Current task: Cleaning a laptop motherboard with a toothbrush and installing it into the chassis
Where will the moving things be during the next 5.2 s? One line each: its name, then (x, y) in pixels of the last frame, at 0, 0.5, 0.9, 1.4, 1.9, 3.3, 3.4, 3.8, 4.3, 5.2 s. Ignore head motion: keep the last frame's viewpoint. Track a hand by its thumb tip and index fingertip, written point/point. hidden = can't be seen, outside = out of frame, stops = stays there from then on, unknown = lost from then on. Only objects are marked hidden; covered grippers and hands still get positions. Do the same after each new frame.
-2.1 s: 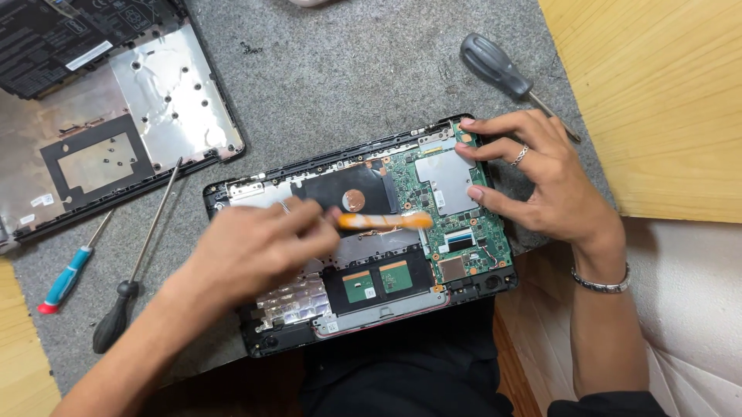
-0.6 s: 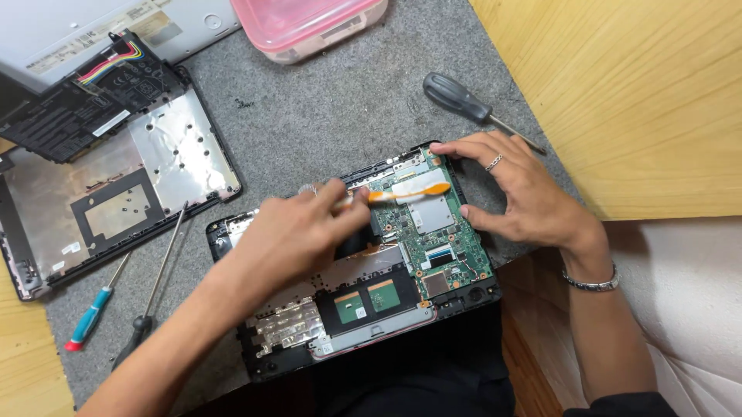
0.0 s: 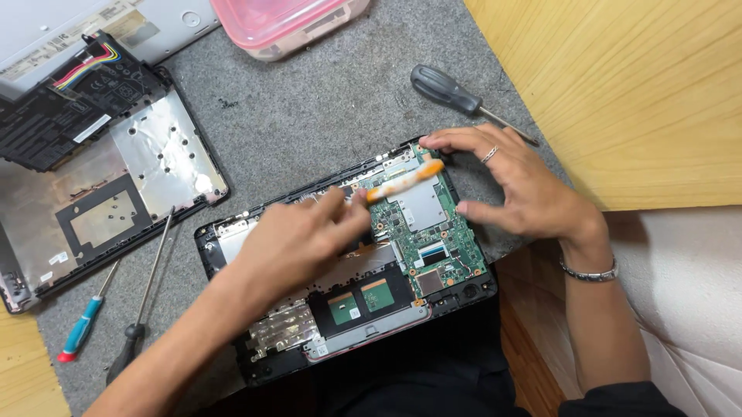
orange and white toothbrush: (378, 192) (409, 251) (380, 201) (371, 197) (361, 215) (442, 227) (446, 231) (448, 237) (448, 242) (438, 225)
left hand: (351, 226)/(361, 208) (364, 262)/(379, 251) (356, 246)/(367, 231) (358, 244)/(360, 227) (353, 255)/(341, 237) (417, 263)/(417, 248) (414, 266)/(420, 244) (405, 270)/(422, 242) (406, 273)/(420, 250) (413, 259)/(417, 238)
right hand: (455, 196)/(427, 139) (446, 177)/(428, 148) (445, 177)/(429, 150) (444, 174)/(430, 154) (448, 188)/(442, 175) (445, 247)/(450, 235) (447, 249)/(452, 234) (455, 260)/(458, 239) (450, 262)/(455, 251) (447, 258)/(441, 253)

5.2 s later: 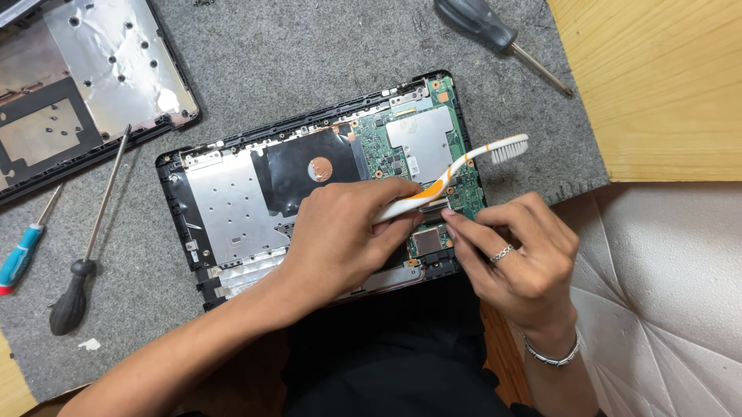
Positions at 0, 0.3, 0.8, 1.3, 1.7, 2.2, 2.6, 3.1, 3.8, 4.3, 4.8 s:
orange and white toothbrush: (445, 182) (446, 184) (449, 186) (449, 185) (455, 203) (466, 229) (463, 232) (464, 233) (461, 227) (458, 224) (465, 232)
left hand: (413, 218)/(419, 195) (415, 218)/(419, 194) (411, 222)/(409, 203) (417, 221)/(405, 207) (427, 233)/(424, 214) (421, 235)/(429, 217) (419, 239)/(432, 217) (417, 238)/(426, 219) (415, 233)/(430, 216) (415, 224)/(414, 225) (428, 229)/(413, 234)
right hand: (452, 219)/(447, 214) (450, 213)/(454, 217) (451, 211)/(459, 223) (454, 210)/(457, 214) (456, 210)/(459, 217) (460, 229)/(459, 226) (456, 243)/(458, 221) (459, 241)/(460, 220) (454, 244)/(458, 208) (452, 244)/(461, 209) (452, 245)/(454, 204)

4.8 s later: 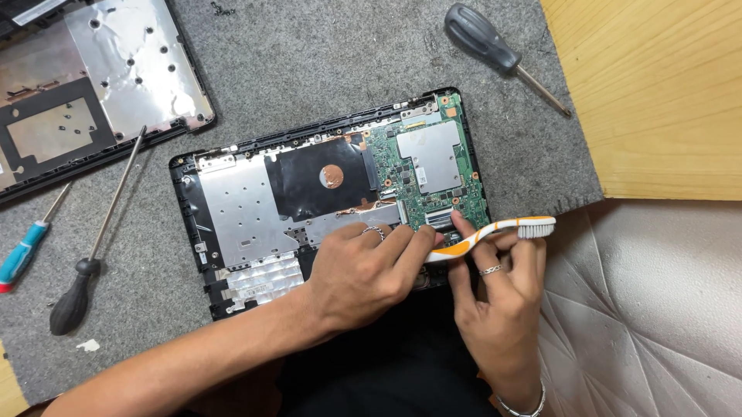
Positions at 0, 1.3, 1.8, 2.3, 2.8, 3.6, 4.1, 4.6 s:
orange and white toothbrush: (470, 242) (468, 235) (469, 233) (466, 229) (450, 187) (464, 209) (465, 243) (468, 255)
left hand: (434, 238)/(419, 243) (430, 229)/(413, 244) (434, 231)/(411, 243) (436, 228)/(410, 240) (409, 218)/(399, 213) (420, 234)/(434, 218) (433, 254)/(437, 219) (438, 260)/(417, 248)
right hand: (455, 255)/(458, 216) (449, 258)/(458, 234) (451, 259)/(455, 236) (449, 262)/(453, 232) (448, 262)/(450, 222) (444, 275)/(453, 234) (438, 277)/(449, 226) (440, 282)/(458, 226)

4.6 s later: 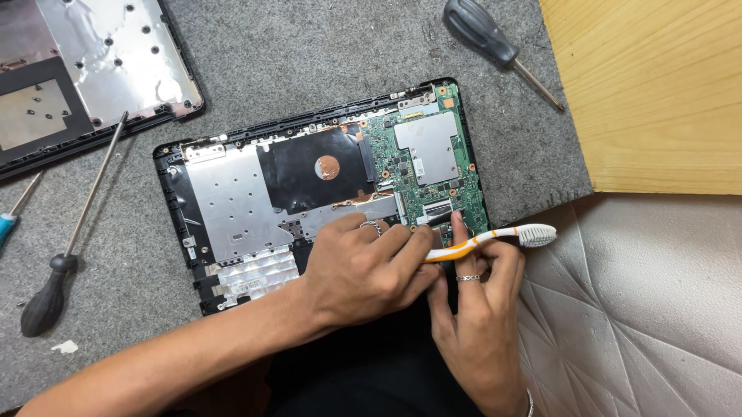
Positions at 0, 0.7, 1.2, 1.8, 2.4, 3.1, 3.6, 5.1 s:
orange and white toothbrush: (468, 246) (467, 245) (467, 241) (471, 240) (465, 247) (475, 248) (469, 246) (462, 231)
left hand: (438, 251)/(416, 239) (435, 253)/(426, 230) (434, 247)/(424, 230) (435, 250)/(430, 220) (442, 257)/(436, 204) (439, 260)/(443, 218) (445, 263)/(448, 213) (423, 247)/(437, 201)

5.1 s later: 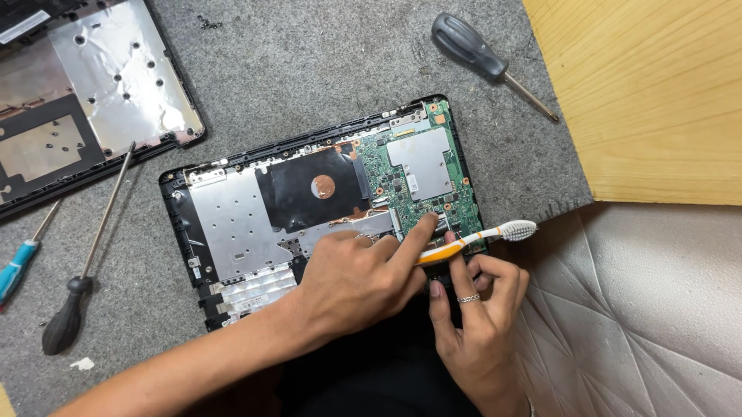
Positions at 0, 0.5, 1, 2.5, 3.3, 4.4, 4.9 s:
orange and white toothbrush: (457, 246) (331, 183) (332, 190) (337, 186) (341, 188) (397, 185) (413, 206)
left hand: (419, 262)/(431, 216) (298, 213)/(323, 190) (290, 216)/(317, 191) (294, 212)/(321, 190) (294, 215)/(321, 195) (348, 196)/(382, 178) (359, 211)/(399, 189)
right hand: (437, 286)/(453, 244) (431, 281)/(448, 233) (427, 283)/(435, 233) (479, 253)/(473, 235) (455, 218)/(461, 224) (463, 152)/(455, 129) (474, 143)/(459, 128)

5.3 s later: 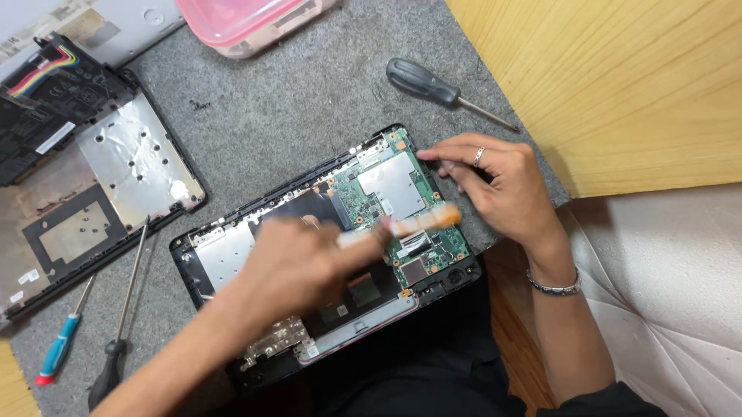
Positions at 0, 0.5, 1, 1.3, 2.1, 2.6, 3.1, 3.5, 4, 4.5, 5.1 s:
orange and white toothbrush: (392, 231) (365, 195) (364, 185) (376, 224) (345, 264) (298, 219) stops
left hand: (343, 253)/(385, 226) (335, 235)/(368, 206) (332, 218)/(365, 185) (322, 239)/(362, 210) (285, 260)/(323, 246) (261, 247)/(281, 217) (263, 244)/(284, 217) (264, 244)/(285, 216) stops
right hand: (448, 157)/(420, 155) (449, 154)/(427, 143) (452, 150)/(433, 139) (453, 148)/(436, 138) (442, 158)/(424, 153) (423, 202)/(411, 176) (398, 224)/(382, 188) (398, 220)/(364, 198) (406, 223)/(375, 177) (429, 258)/(400, 210) (425, 256)/(402, 204)

